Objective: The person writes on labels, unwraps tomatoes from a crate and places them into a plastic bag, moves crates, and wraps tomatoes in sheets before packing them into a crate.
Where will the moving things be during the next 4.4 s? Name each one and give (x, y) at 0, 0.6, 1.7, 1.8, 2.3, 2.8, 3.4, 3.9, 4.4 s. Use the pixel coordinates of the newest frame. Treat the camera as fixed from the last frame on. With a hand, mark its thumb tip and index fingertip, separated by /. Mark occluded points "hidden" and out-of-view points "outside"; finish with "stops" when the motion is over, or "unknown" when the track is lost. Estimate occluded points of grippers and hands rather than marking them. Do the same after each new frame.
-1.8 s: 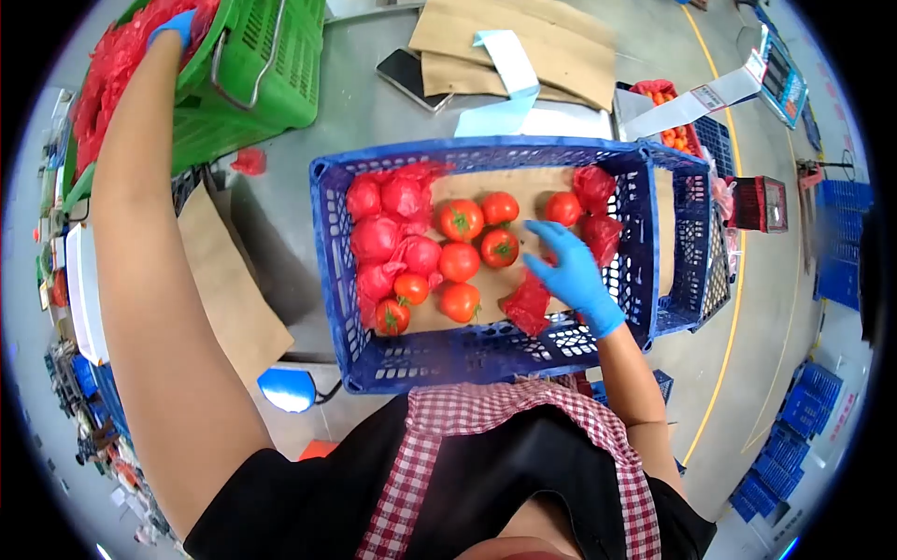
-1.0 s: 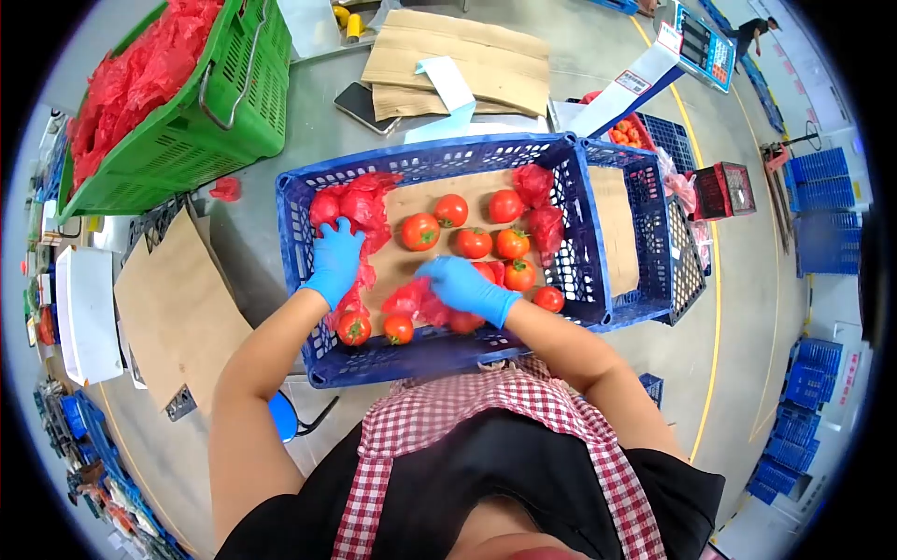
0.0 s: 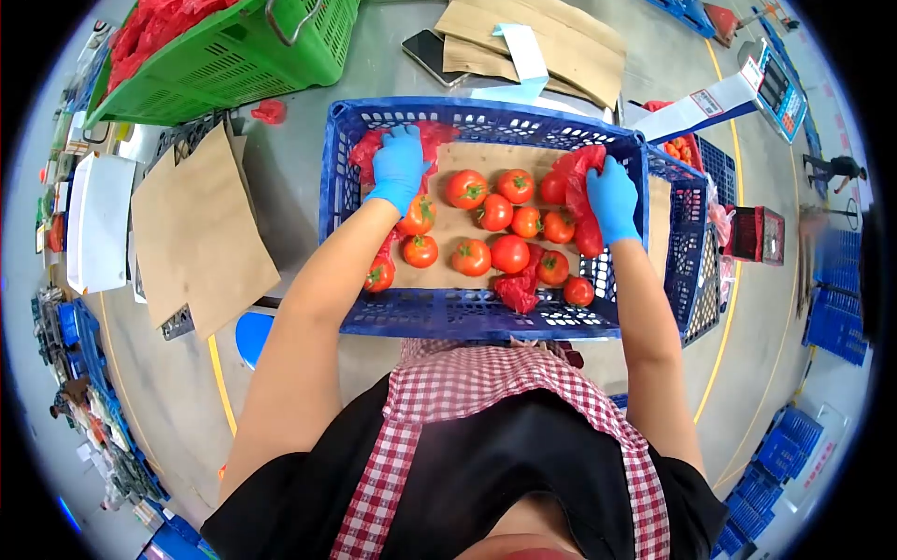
bunch of red plastic wrappers: (399, 151) (415, 156) (386, 160) (381, 155) (382, 150) (400, 168) (389, 174) (471, 236) (441, 254)
bunch of red plastic wrappers: (580, 196) (587, 188) (617, 249) (620, 251) (669, 262) (667, 274) (586, 261) (514, 280) (458, 273)
left hand: (427, 166)/(409, 132) (408, 133)/(399, 124) (405, 165)/(387, 141) (401, 168)/(389, 147) (384, 151)/(381, 143) (403, 144)/(393, 133) (419, 171)/(399, 159) (512, 248)/(494, 199) (430, 224)/(472, 212)
right hand: (593, 171)/(602, 166) (603, 162)/(602, 156) (624, 217)/(621, 195) (625, 219)/(624, 194) (683, 222)/(679, 207) (680, 232)/(679, 214) (590, 226)/(583, 196) (516, 223)/(490, 198) (448, 239)/(443, 207)

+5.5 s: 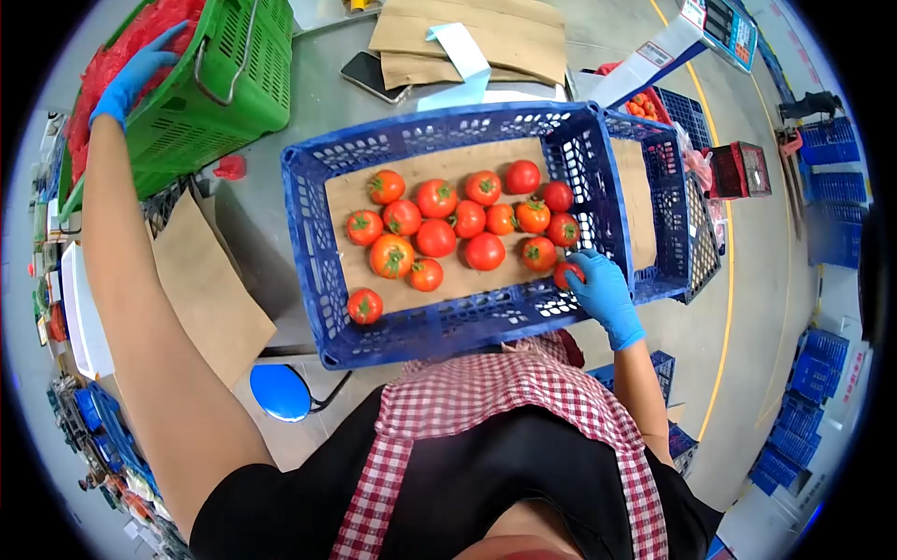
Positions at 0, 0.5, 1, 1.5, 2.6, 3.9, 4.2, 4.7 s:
translucent plastic bag: hidden hidden (466, 331) (479, 339) (550, 424) (417, 184) (264, 218) (307, 260)
left hand: (177, 57)/(188, 26) (329, 391)/(332, 383) (494, 318)/(486, 314) (505, 360)/(496, 364) (447, 435)/(438, 401) (336, 215)/(294, 164) (226, 263)/(206, 243) (248, 304)/(237, 277)
right hand: (568, 272)/(571, 259) (565, 289)/(564, 283) (648, 318)/(644, 308) (653, 330)/(649, 324) (694, 428)/outside (482, 88)/(445, 79) (514, 227)/(478, 174) (525, 229)/(497, 205)

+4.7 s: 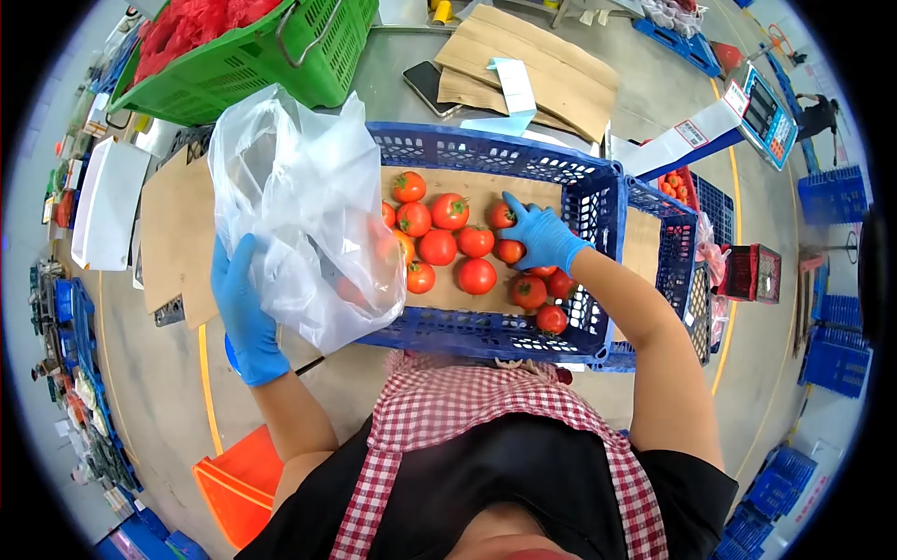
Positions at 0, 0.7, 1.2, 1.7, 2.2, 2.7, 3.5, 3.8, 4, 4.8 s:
translucent plastic bag: (308, 217) (367, 215) (445, 270) (541, 176) (537, 225) stops
red tomato: (502, 214) (509, 218) (539, 203) (544, 213) hidden hidden hidden hidden hidden hidden
small red tomato: (510, 251) (510, 251) (510, 251) (510, 251) hidden hidden hidden (496, 303) (513, 316) (561, 252)
red tomato: (448, 211) (448, 211) (448, 211) (448, 211) hidden hidden hidden hidden hidden (420, 217)
red tomato: (437, 246) (437, 246) (437, 246) (437, 246) (437, 246) hidden hidden hidden hidden (371, 211)
red tomato: (413, 218) (413, 218) (413, 218) (413, 218) hidden hidden hidden hidden hidden (375, 254)
left hand: (246, 238)/(245, 214) (320, 228)/(313, 199) (390, 254)/(424, 222) (486, 125)/(492, 125) (452, 210)/(464, 205) (456, 252)/(459, 211) (456, 261)/(467, 214) (452, 265)/(474, 203) (455, 261)/(494, 209) (393, 232)/(417, 206)
right hand: (520, 264)/(500, 235) (505, 224)/(504, 214) (524, 219)/(490, 190) (538, 207)/(540, 193) (491, 290)/(475, 263) (508, 296)/(496, 271) (507, 299)/(498, 290) (504, 312)/(494, 295) (518, 315)/(510, 296) (562, 245)/(555, 230)

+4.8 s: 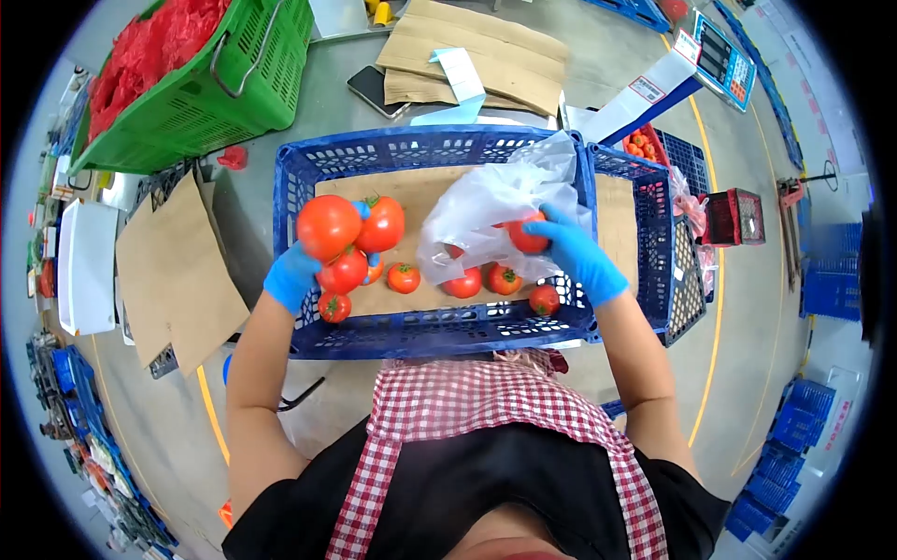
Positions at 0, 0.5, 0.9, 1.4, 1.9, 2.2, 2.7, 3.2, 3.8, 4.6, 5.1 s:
translucent plastic bag: (502, 210) (539, 202) (578, 202) (529, 204) (552, 208) (533, 209) (527, 211) (552, 212) (522, 206) (562, 201) (544, 197)
red tomato: (461, 281) (461, 281) (461, 281) (471, 304) (483, 332) (440, 347) (490, 307) (489, 312) (508, 304) (672, 226) (555, 254)
orange-red tomato: (505, 277) (505, 277) (505, 277) (505, 277) (526, 303) (523, 315) (524, 308) (526, 305) (477, 360) (532, 212) hidden
red tomato: (378, 224) (543, 182) (550, 194) hidden hidden hidden hidden hidden hidden hidden hidden
red tomato: (329, 227) (538, 229) (538, 225) hidden hidden hidden hidden hidden hidden hidden hidden
left hand: (353, 245)/(374, 213) (562, 210)/(551, 190) (544, 212)/(545, 178) (511, 300)/(514, 259) (520, 314)/(536, 271) (518, 320)/(533, 280) (516, 312)/(530, 273) (511, 259)/(517, 228) (459, 286)/(541, 309) (518, 157)/(540, 170) (555, 268)/(548, 222)
right hand: (528, 225)/(519, 211) (616, 212)/(619, 169) (685, 200)/(662, 141) (655, 157)/(610, 86) (674, 213)/(644, 156) (663, 211)/(634, 156) (666, 215)/(645, 158) (671, 193)/(702, 180) (654, 188)/(648, 180) (682, 224)/(652, 184) (563, 267)/(562, 202)

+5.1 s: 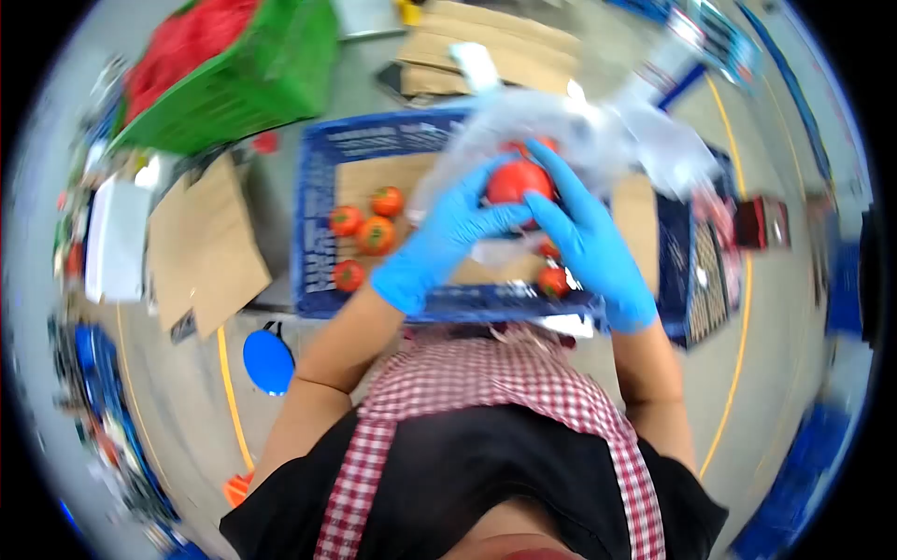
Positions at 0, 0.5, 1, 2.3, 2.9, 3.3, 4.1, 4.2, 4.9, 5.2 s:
large orange-red tomato: (374, 235) (374, 235) (374, 235) (384, 214) (486, 168) (483, 173) (529, 158) (539, 158) (554, 194) (554, 194)
red tomato: (345, 221) (345, 221) (345, 221) (345, 221) hidden hidden hidden hidden (312, 169) (306, 221)
red tomato: (519, 186) (69, 241) (106, 239) hidden hidden hidden hidden hidden hidden hidden
red tomato: (552, 281) (552, 281) (552, 281) (534, 270) (532, 226) (524, 215) (605, 162) (599, 169) (495, 245) (362, 247)
left hand: (527, 208)/(529, 175) (98, 228)/(102, 215) (306, 172)/(329, 169) (383, 209)/(385, 205) (465, 148)/(496, 149) (476, 157)/(495, 157) (523, 170)/(517, 129) (521, 178)/(520, 146) (293, 165)/(296, 159) (236, 247)/(272, 214)
right hand: (533, 205)/(537, 152) (463, 225)/(457, 181) (546, 288)/(527, 274) (546, 275)/(533, 260) (567, 211)/(517, 201) (553, 204)/(516, 204) (624, 171)/(581, 149) (619, 177)/(578, 154) (486, 257)/(466, 228) (350, 283)/(357, 228)

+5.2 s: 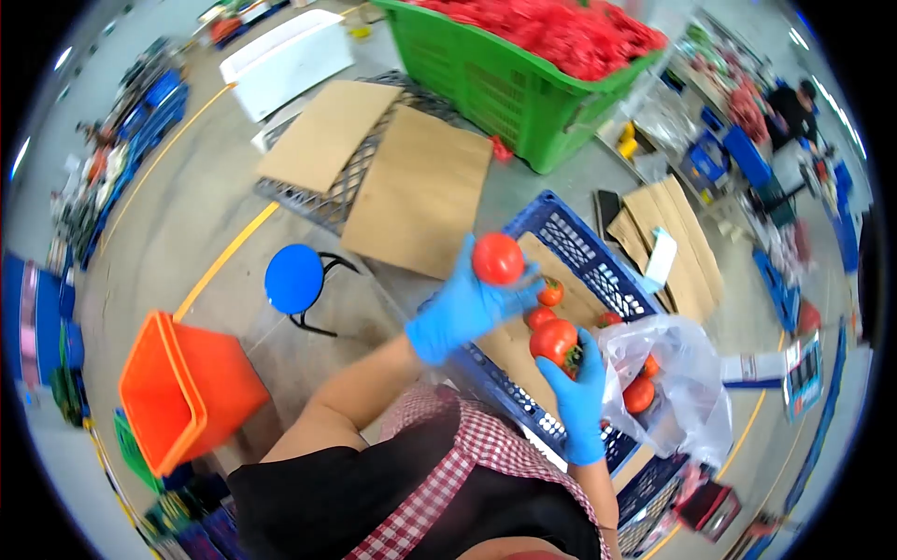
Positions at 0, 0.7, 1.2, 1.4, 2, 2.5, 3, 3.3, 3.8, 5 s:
red tomato: (471, 317) (471, 317) (471, 317) (471, 317) (471, 317) (594, 362) (660, 373) (657, 370) (658, 372) hidden
red tomato: (498, 259) (251, 36) hidden hidden hidden hidden hidden hidden hidden hidden
small orange-red tomato: (566, 338) (566, 338) (566, 338) (566, 338) (555, 336) (645, 348) (669, 357) (662, 349) (661, 354) hidden
red tomato: (555, 343) (273, 29) hidden hidden hidden hidden hidden hidden hidden hidden
red tomato: (545, 320) (545, 320) (545, 320) (545, 320) (552, 368) (638, 423) (640, 392) (640, 392) (640, 392) hidden
red tomato: (600, 416) (600, 416) (600, 416) (600, 416) (600, 416) (600, 416) (600, 416) (596, 408) (608, 426) (556, 328)
left hand: (470, 238)/(520, 251) (246, 45)/(275, 41) (476, 202)/(496, 207) (527, 314)/(546, 298) (543, 344)/(566, 328) (641, 322)/(646, 351) (669, 363)/(665, 358) (641, 377)/(668, 343) (646, 329)/(658, 316) (548, 323)/(568, 306)
right hand: (540, 364)/(570, 332) (492, 293)/(517, 263) (554, 396)/(568, 394) (575, 418)/(587, 419) (569, 370)/(568, 360) (683, 433)/(656, 404) (665, 439)/(661, 424) (598, 408)/(607, 400) (630, 431)/(611, 410) (564, 341)/(540, 325)

